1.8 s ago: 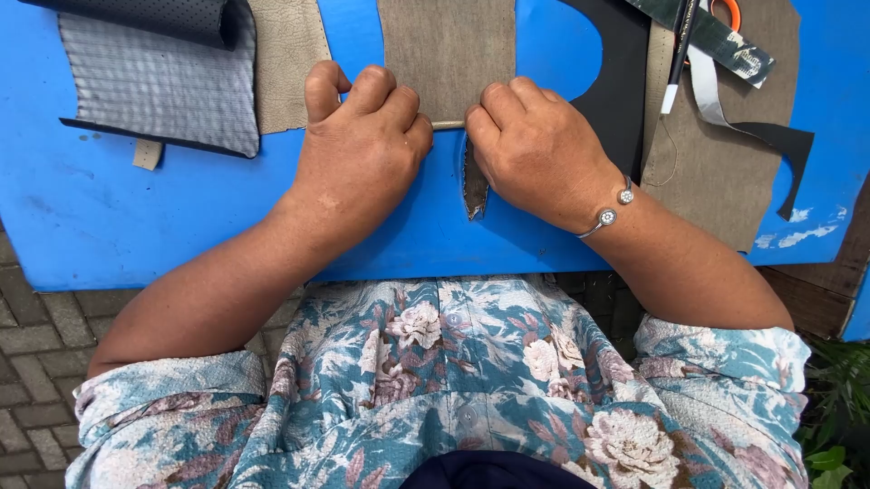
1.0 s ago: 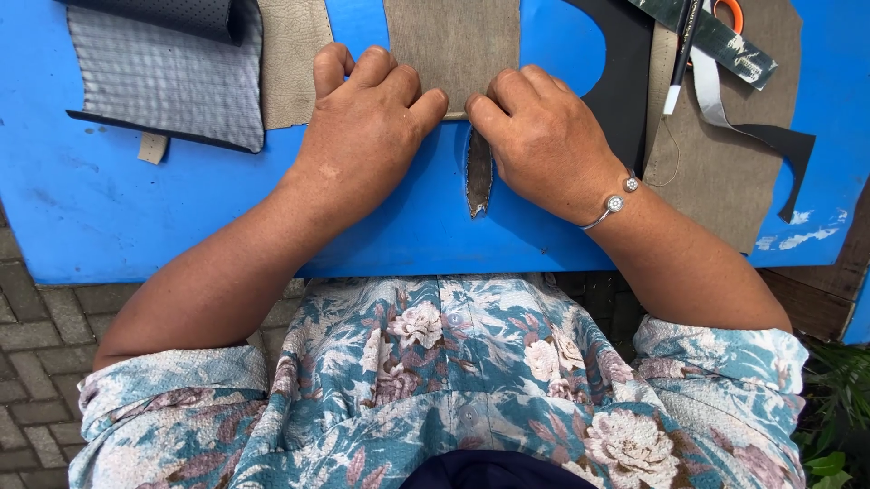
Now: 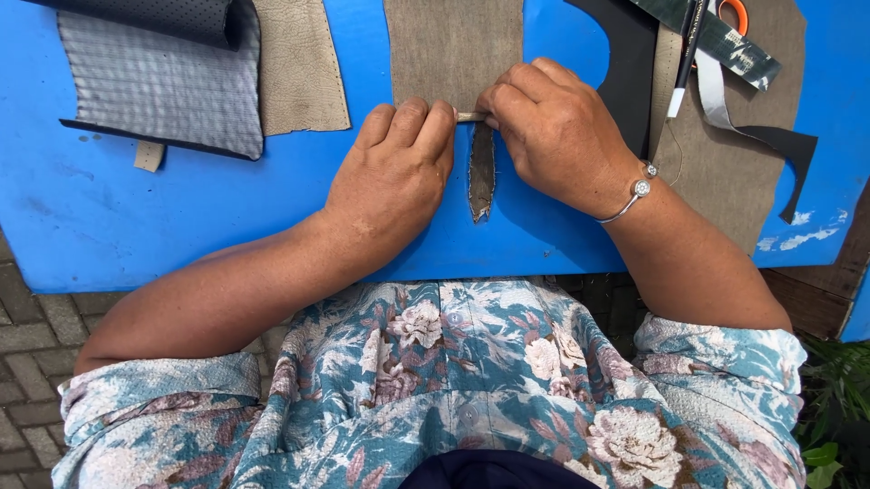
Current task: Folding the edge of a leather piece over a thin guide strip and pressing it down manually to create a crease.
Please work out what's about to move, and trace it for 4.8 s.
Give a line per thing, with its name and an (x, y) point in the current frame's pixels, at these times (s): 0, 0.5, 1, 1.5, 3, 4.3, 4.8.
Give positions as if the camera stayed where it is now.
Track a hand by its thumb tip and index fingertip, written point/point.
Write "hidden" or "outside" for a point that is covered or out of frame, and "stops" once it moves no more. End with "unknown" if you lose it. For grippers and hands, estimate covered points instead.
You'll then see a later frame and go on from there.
left hand: (442, 135)/(454, 114) (456, 131)/(461, 114) (454, 136)/(468, 106) (424, 112)/(408, 116) (398, 103)/(402, 116) (417, 106)/(410, 115) (442, 102)/(421, 118)
right hand: (489, 107)/(490, 107) (478, 110)/(497, 121) (482, 117)/(491, 105) (484, 108)/(486, 115) (482, 112)/(483, 118) (475, 118)/(486, 101) (470, 112)/(480, 100)

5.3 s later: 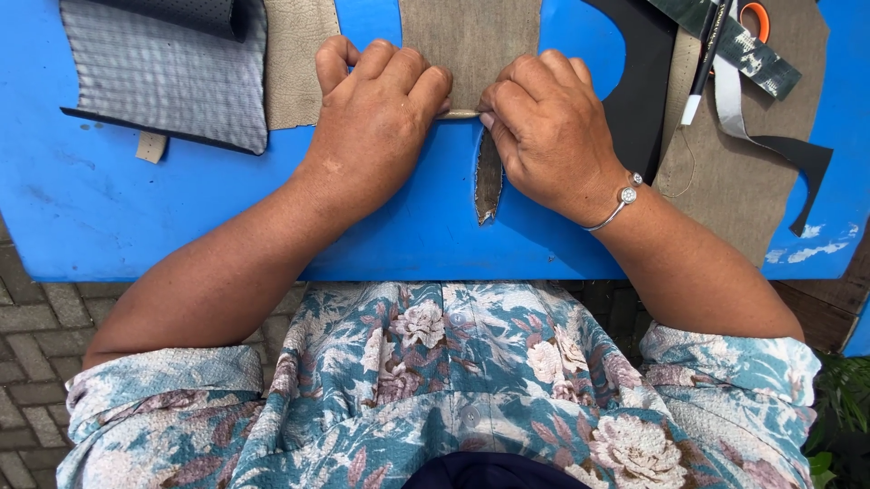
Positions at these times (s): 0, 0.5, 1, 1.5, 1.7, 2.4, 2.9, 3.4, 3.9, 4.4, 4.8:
left hand: (439, 80)/(426, 100) (448, 96)/(440, 113) (458, 109)/(441, 107) (431, 99)/(434, 132) (437, 91)/(430, 127) (452, 143)/(454, 108) (423, 127)/(442, 107) (431, 86)/(433, 98) (445, 121)/(454, 93) (441, 122)/(452, 93) (434, 116)/(447, 92)
right hand: (483, 107)/(493, 107) (473, 113)/(489, 104) (482, 107)/(485, 97) (478, 103)/(494, 108) (476, 114)/(483, 110) (487, 131)/(484, 108) (488, 125)/(482, 109) (487, 99)/(482, 91) (485, 95)/(490, 93) (488, 105)/(494, 100) (481, 112)/(473, 101)

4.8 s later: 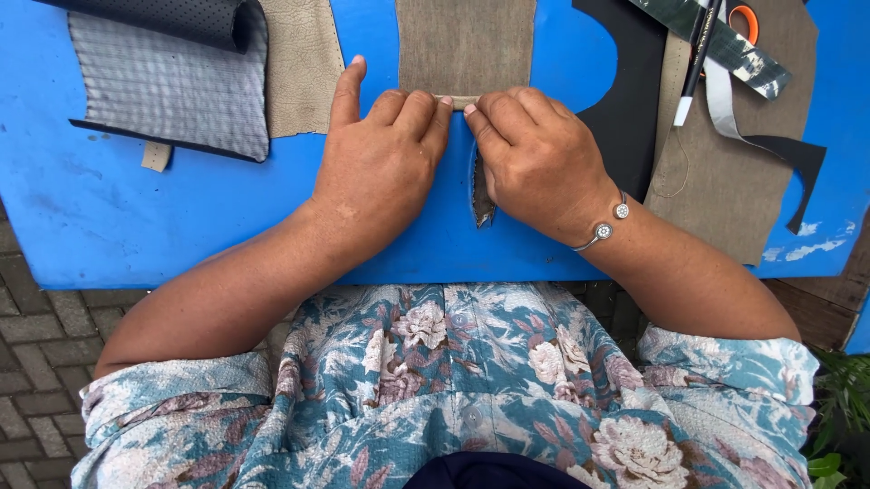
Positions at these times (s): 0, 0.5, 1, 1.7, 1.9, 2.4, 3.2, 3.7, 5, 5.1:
grey-brown rectangular leather piece: (465, 52) (464, 50) (467, 46) (457, 41) (457, 42) (463, 35) stops
left hand: (431, 120)/(444, 97) (428, 96)/(423, 103) (419, 79)/(430, 82) (417, 87)/(426, 95) (421, 83)/(429, 91) (432, 93)/(442, 90) (443, 113)/(450, 97) (438, 113)/(446, 96) (423, 80)/(435, 67) (423, 80)/(435, 65)
right hand: (477, 116)/(469, 105) (478, 108)/(475, 93) (484, 89)/(486, 90) (491, 84)/(480, 87) (491, 85)/(479, 85) (481, 91)/(490, 97) (482, 105)/(481, 98) (479, 106)/(474, 93) (505, 75)/(498, 76) (494, 83)/(495, 64)

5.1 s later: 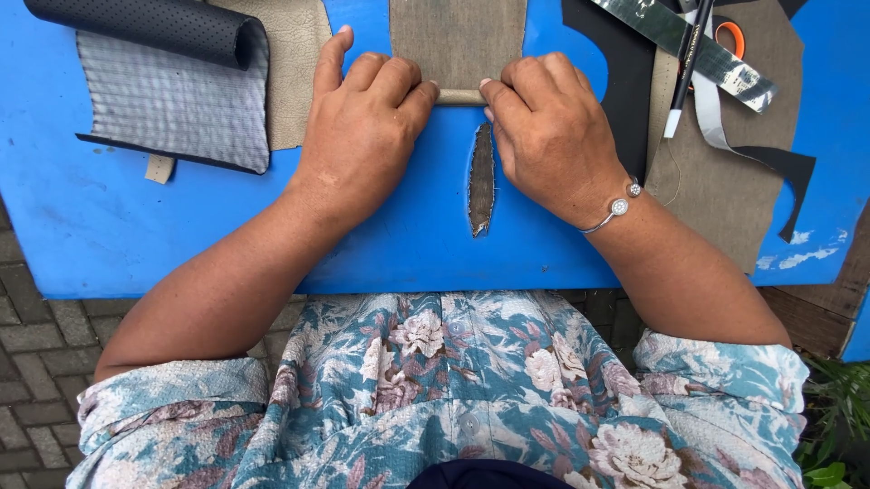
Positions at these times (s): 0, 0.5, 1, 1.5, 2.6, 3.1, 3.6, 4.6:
thin beige guide strip: hidden hidden hidden hidden (456, 126) (469, 184) stops
left hand: (419, 96)/(430, 82) (407, 85)/(418, 97) (411, 104)/(424, 99) (413, 107)/(427, 92) (412, 110)/(425, 109) (412, 100)/(428, 97) (410, 93)/(421, 92) (427, 116)/(432, 109)
right hand: (487, 99)/(488, 81) (502, 90)/(490, 90) (494, 116)/(484, 101) (500, 114)/(491, 96) (491, 113)/(489, 108) (480, 113)/(478, 108) (480, 94)/(484, 101) (479, 121)/(485, 107)

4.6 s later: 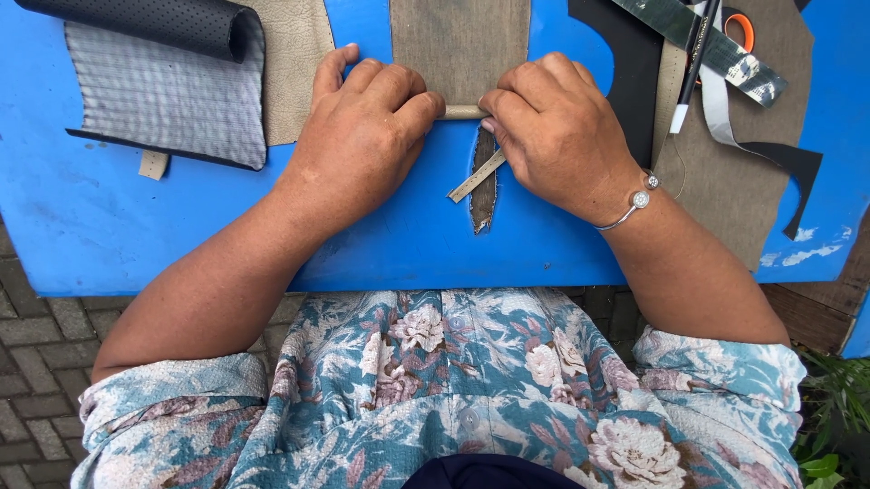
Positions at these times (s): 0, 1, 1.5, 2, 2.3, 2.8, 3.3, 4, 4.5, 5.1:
grey-brown rectangular leather piece: (459, 57) (458, 75) (455, 75) (456, 79) (455, 81) (456, 83) (457, 87) stops
left hand: (429, 111)/(434, 104) (436, 149)/(432, 134) (430, 119)/(430, 127) (436, 142)/(436, 138) (439, 143)/(426, 150) (435, 153)/(430, 146) (443, 161)/(435, 149) (447, 155)/(433, 159) (444, 146)/(430, 157) (435, 141)/(425, 165)
right hand: (482, 116)/(489, 102) (477, 144)/(483, 133) (480, 128)/(481, 121) (476, 150)/(483, 139) (470, 150)/(478, 143) (469, 160)/(472, 138) (473, 159)/(476, 146) (470, 166)/(476, 151) (472, 156)/(481, 156) (473, 154)/(480, 152)

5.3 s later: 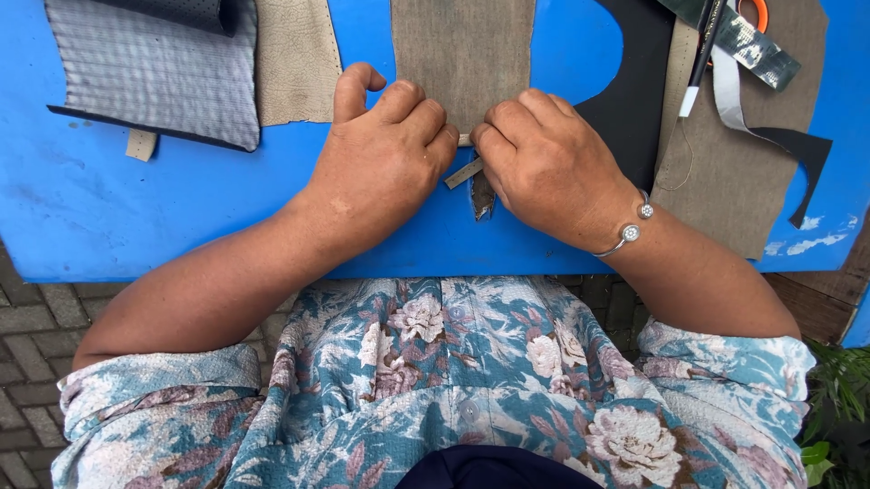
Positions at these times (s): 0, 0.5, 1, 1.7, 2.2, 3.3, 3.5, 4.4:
grey-brown rectangular leather piece: (462, 69) (461, 67) (463, 68) (464, 67) (460, 67) (461, 61) (462, 60) (463, 39)
left hand: (434, 118)/(425, 145) (452, 114)/(438, 118) (433, 114)/(426, 136) (437, 124)/(435, 127) (431, 123)/(420, 127) (417, 101)/(415, 114) (419, 97)/(414, 114) (412, 104)/(412, 124)
right hand: (476, 139)/(479, 129) (480, 126)/(482, 124) (490, 135)/(491, 121) (495, 123)/(493, 121) (487, 130)/(494, 135) (483, 114)/(484, 103) (484, 112)/(478, 102) (498, 115)/(489, 104)

